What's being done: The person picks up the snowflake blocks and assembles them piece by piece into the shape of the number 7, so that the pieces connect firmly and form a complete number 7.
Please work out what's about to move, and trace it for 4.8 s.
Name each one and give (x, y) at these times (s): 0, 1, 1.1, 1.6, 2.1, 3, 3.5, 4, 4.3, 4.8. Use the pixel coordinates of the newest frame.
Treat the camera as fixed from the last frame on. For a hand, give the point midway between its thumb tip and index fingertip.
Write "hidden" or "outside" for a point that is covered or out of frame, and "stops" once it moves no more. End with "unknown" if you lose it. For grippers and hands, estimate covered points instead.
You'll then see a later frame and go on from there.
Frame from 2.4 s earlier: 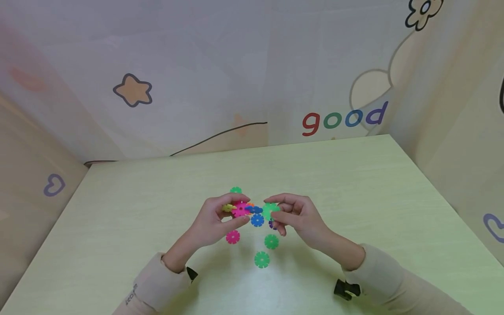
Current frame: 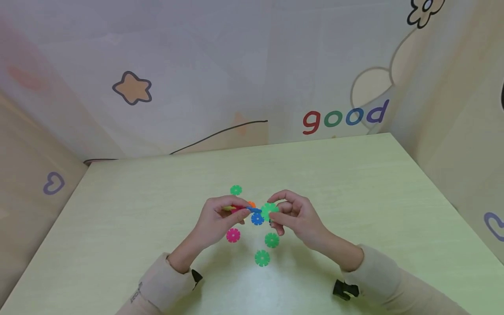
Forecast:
green snowflake block: (269, 211) (266, 209) (266, 209) (269, 209) (272, 209) (272, 214) (273, 214) (292, 214) stops
right hand: (270, 206) (268, 203) (268, 203) (271, 206) (273, 207) (269, 206) (270, 207) (290, 209) (294, 207) (276, 217)

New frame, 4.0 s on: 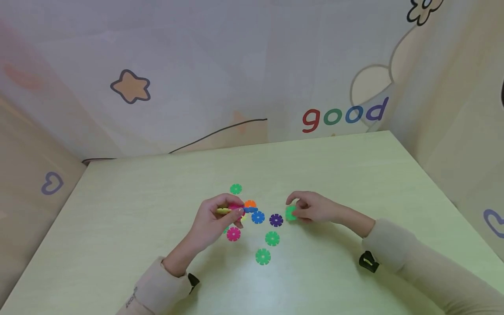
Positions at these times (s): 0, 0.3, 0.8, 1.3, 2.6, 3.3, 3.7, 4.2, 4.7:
purple snowflake block: (276, 220) (276, 220) (274, 222) (278, 217) (264, 209) (263, 210) (262, 206) (259, 204) (257, 205)
right hand: (290, 207) (294, 205) (276, 216) (279, 213) (263, 200) (263, 201) (267, 198) (280, 195) (289, 196)

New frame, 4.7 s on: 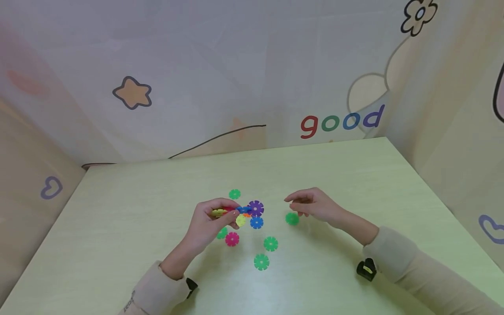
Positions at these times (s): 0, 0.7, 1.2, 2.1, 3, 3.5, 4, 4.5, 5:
green snowflake block: (292, 219) (292, 219) (295, 221) (288, 210) (279, 208) (277, 210) stops
left hand: (243, 206) (241, 207) (242, 208) (243, 207) (248, 210) stops
right hand: (288, 201) (292, 212) (295, 216) (286, 206) (278, 202) (276, 207) (276, 211) (275, 212) (273, 208)

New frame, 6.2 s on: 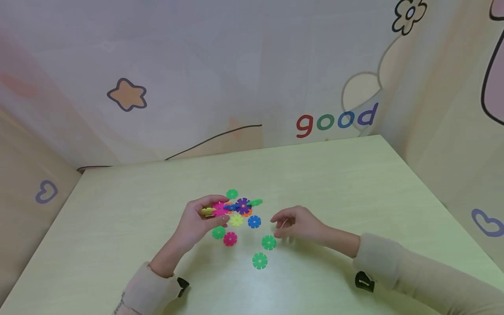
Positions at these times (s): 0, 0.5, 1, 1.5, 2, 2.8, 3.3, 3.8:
yellow, pink and blue snowflake block chain: (220, 210) (219, 209) (219, 208) (218, 209) (219, 209) (232, 230) (239, 243) (236, 242)
green snowflake block: (255, 203) (253, 202) (255, 201) (255, 201) (254, 199) (254, 205) (248, 207) (243, 206)
purple snowflake block: (243, 206) (242, 205) (242, 204) (242, 204) (242, 203) (248, 214) (246, 218) (241, 216)
green snowflake block: (269, 242) (269, 242) (270, 242) (276, 236) (270, 213) (262, 203) (256, 205) (256, 204)
left hand: (234, 205) (232, 205) (232, 204) (232, 204) (232, 204) (243, 226) (252, 213) (248, 207)
right hand: (274, 224) (270, 233) (271, 237) (277, 229) (272, 210) (264, 199) (257, 200) (258, 199)

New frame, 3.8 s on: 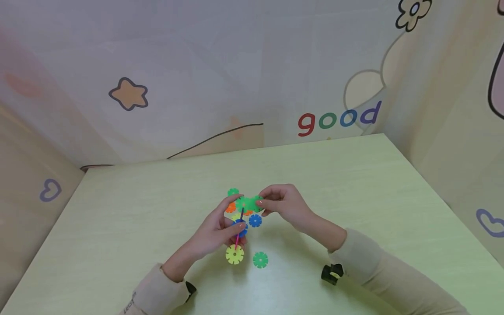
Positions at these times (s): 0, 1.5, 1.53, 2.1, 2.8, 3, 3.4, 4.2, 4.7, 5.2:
yellow, pink and blue snowflake block chain: (237, 241) (240, 242) (240, 242) (239, 243) (239, 241) (238, 242) (240, 243) (235, 233) (227, 229) (225, 227)
green snowflake block: (243, 205) (247, 205) (247, 205) (245, 205) (245, 203) (244, 203) (245, 205) (236, 197) (227, 194) (224, 193)
purple snowflake block: (242, 215) (245, 215) (245, 215) (244, 215) (243, 212) (244, 213) (243, 214) (236, 206) (226, 202) (224, 202)
green snowflake block: (256, 204) (259, 207) (259, 207) (255, 208) (257, 203) (256, 203) (256, 205) (249, 196) (239, 192) (237, 191)
left hand: (249, 206) (250, 206) (250, 206) (249, 206) (248, 203) (248, 203) (248, 205) (241, 198) (232, 194) (230, 194)
right hand: (259, 199) (263, 205) (263, 205) (260, 207) (260, 203) (261, 203) (260, 206) (263, 200) (264, 220) (261, 244)

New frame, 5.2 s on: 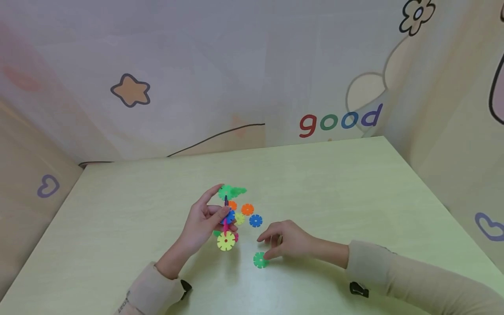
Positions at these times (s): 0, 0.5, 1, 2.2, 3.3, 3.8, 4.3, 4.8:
yellow, pink and blue snowflake block chain: (226, 227) (225, 225) (225, 228) (231, 234) (233, 234) stops
green snowflake block: (226, 192) (225, 191) (227, 193) (234, 198) stops
purple snowflake block: (226, 201) (225, 200) (227, 202) (233, 206) stops
green snowflake block: (239, 191) (238, 190) (239, 192) (246, 197) stops
green snowflake block: (261, 260) (261, 260) (267, 256) (269, 214) (263, 195) (262, 192) (261, 195) (265, 192)
left hand: (232, 193) (232, 192) (232, 195) (239, 198) stops
right hand: (262, 244) (260, 256) (267, 247) (269, 209) (264, 191) stops

